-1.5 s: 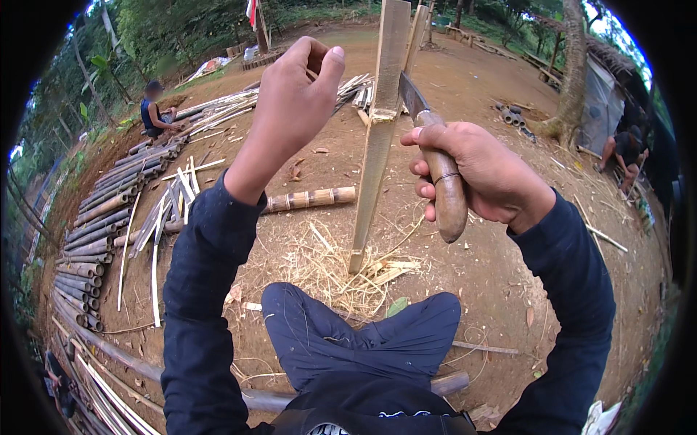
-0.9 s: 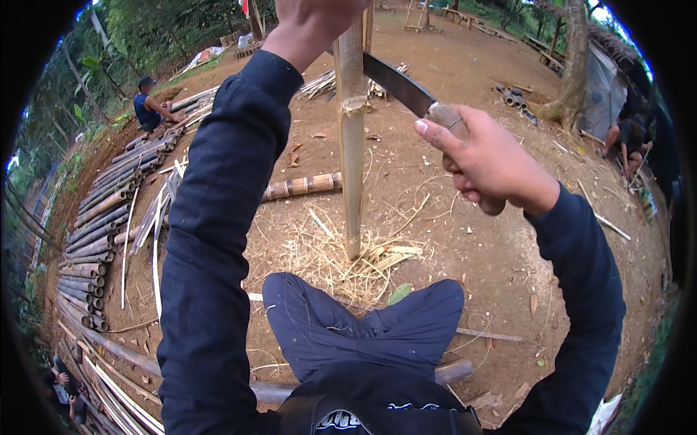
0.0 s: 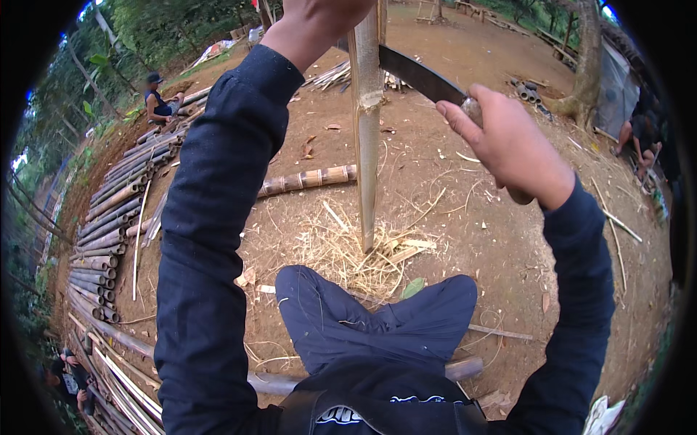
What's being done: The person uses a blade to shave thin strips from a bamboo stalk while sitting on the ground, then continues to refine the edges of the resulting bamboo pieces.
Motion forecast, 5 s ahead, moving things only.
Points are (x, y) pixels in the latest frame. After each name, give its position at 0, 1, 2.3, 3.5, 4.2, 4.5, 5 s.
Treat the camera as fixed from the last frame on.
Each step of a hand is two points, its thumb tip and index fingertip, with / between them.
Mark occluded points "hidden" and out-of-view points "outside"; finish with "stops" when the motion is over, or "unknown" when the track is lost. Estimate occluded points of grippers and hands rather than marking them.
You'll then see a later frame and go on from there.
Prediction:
machete with wooden handle: (425, 82) (386, 84) (346, 125) (335, 130) (348, 167) (342, 149) (350, 180)
wide bamboo slat: (367, 125) (338, 137) (314, 173) (308, 160) (308, 163) (301, 153) (299, 152)
left hand: outside (348, 43)/(348, 25) (278, 28)/(274, 22) (291, 62)/(292, 59) (311, 121)/(312, 117) (282, 100)/(295, 93) (312, 127)/(312, 122)
right hand: (443, 106)/(468, 120) (434, 116)/(462, 125) (397, 143)/(423, 136) (371, 146)/(399, 142) (366, 173)/(384, 175) (369, 163)/(387, 165) (368, 185)/(385, 186)

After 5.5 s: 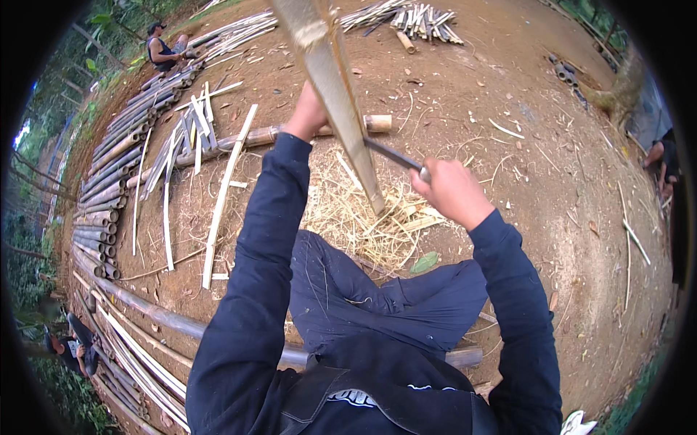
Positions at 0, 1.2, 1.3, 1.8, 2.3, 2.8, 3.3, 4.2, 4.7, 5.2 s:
machete with wooden handle: (392, 154) (391, 200) (394, 194) (380, 192) (368, 197) (361, 223) (373, 218) (390, 203) (403, 177) (407, 177)
wide bamboo slat: (335, 92) (346, 131) (347, 121) (332, 129) (338, 127) (376, 133) (387, 121) (400, 140) (414, 132) (398, 143)
left hand: (348, 86)/(348, 77) (355, 133)/(356, 128) (361, 130)/(362, 126) (351, 131)/(348, 121) (322, 111)/(314, 99) (344, 162)/(341, 164) (349, 144)/(348, 137) (292, 218)/(296, 213) (273, 252)/(275, 248) (263, 266)/(265, 263)
right hand: (415, 176)/(432, 181) (404, 213)/(421, 213) (407, 214)/(421, 216) (395, 209)/(407, 211) (388, 215)/(399, 215) (376, 240)/(386, 242) (383, 234)/(394, 235) (398, 223)/(407, 227) (399, 214)/(406, 218) (405, 214)/(408, 226)

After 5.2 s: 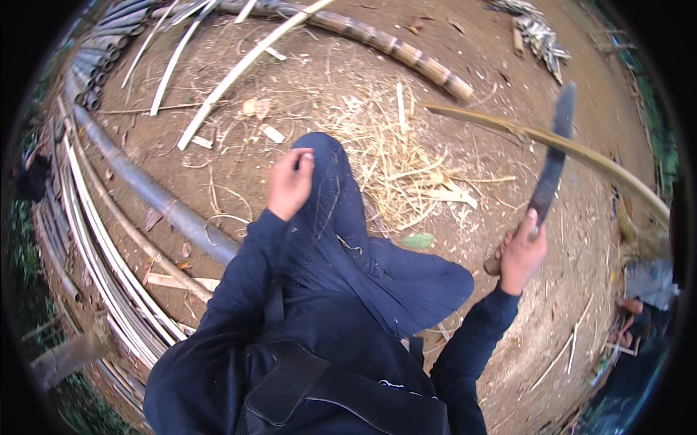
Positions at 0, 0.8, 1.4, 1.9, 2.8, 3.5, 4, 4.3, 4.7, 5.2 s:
machete with wooden handle: (549, 179) (478, 218) (463, 235) (468, 227) (458, 225) (477, 255) (467, 253) stops
wide bamboo slat: (566, 147) (561, 127) (566, 204) (560, 188) (546, 164) (572, 209) (581, 246) (574, 231) (577, 222) (580, 227)
thin bamboo strip: hidden hidden hidden hidden hidden (537, 168) (604, 300) (607, 289) (624, 295) (626, 298)
left hand: (309, 155)/(311, 151) (486, 86)/(491, 83) (487, 167)/(488, 160) (487, 189)/(481, 182) (479, 173)/(482, 167) (604, 174)/(592, 174) (622, 217)/(604, 224) (609, 201)/(586, 214) (607, 190)/(583, 208) (609, 200)/(584, 214)
right hand: (524, 210)/(513, 221) (480, 252)/(481, 258) (469, 252)/(471, 259) (466, 251)/(468, 258) (459, 241)/(462, 250) (467, 266)/(464, 274) (648, 264)/(621, 250) (632, 261)/(604, 255) (633, 295)/(606, 260) (632, 308)/(608, 279)

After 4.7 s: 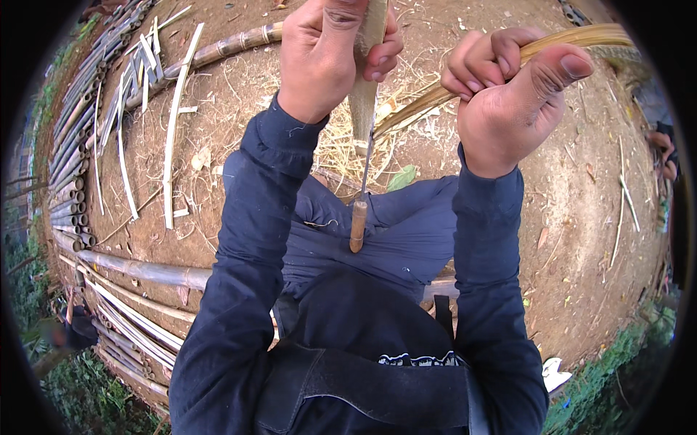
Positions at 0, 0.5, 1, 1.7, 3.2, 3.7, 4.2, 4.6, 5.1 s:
machete with wooden handle: (365, 179) (365, 179) (365, 179) (365, 179) (383, 180) (395, 112) (368, 153) (413, 52) (361, 119)
wide bamboo slat: (367, 54) (364, 57) (357, 48) (363, 22) hidden hidden (130, 42) (148, 26) (182, 6)
thin bamboo strip: (485, 71) (497, 75) (517, 93) outside stops
left hand: outside/(380, 26) outside/(381, 31) outside/(350, 31) outside unknown
right hand: (606, 78)/(502, 58) (634, 117)/(551, 88) (620, 126)/(559, 101) (519, 49)/(508, 48) (374, 206)/(377, 217) (394, 220)/(394, 221) (380, 171)/(378, 195) (417, 149)/(392, 173) (360, 134)/(364, 151)

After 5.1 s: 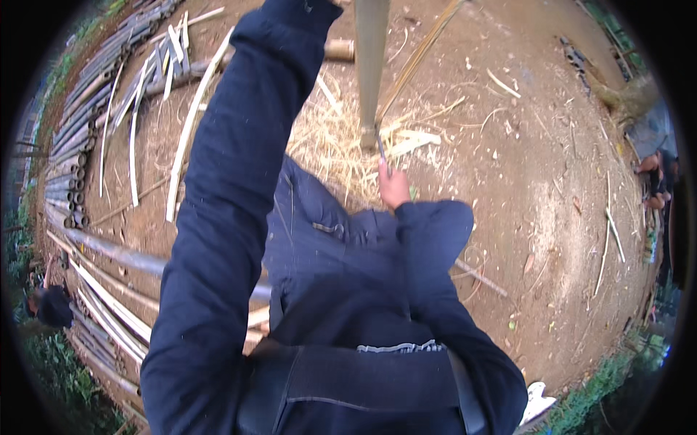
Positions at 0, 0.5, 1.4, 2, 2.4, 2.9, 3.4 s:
machete with wooden handle: (382, 152) (399, 155) (409, 185) (419, 173) (429, 193) (447, 165) (449, 166)
wide bamboo slat: (370, 43) (365, 46) (486, 79) (528, 67) (537, 118) (546, 86) (498, 43)
right hand: (380, 165)/(380, 180) (396, 168)/(401, 183) (397, 196)/(397, 207) (404, 184)/(403, 197) (410, 200)/(412, 216) (422, 175)/(425, 185) (429, 188)/(433, 194)

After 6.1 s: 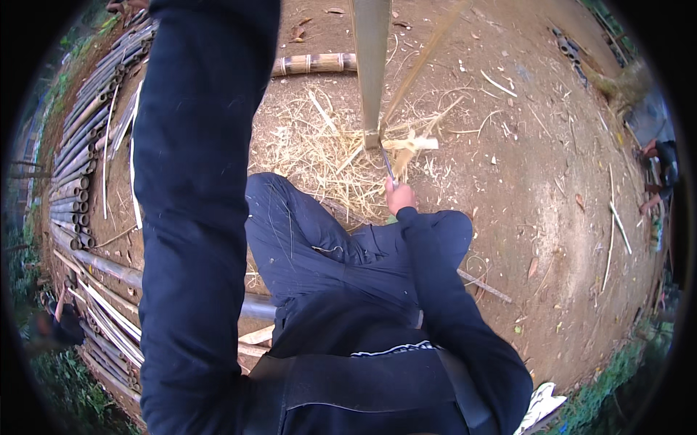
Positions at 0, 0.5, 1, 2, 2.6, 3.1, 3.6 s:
machete with wooden handle: (389, 166) (392, 169) (406, 172) (418, 185) (421, 181) (268, 260) (276, 241)
wide bamboo slat: hidden hidden (312, 76) (248, 159) (275, 220) (321, 212) (323, 196)
right hand: (389, 179)/(392, 188) (401, 185)/(399, 203) (412, 182)/(409, 199) (420, 198)/(413, 216) (417, 210)/(416, 221) (333, 274)/(341, 253) (334, 274)/(346, 251)

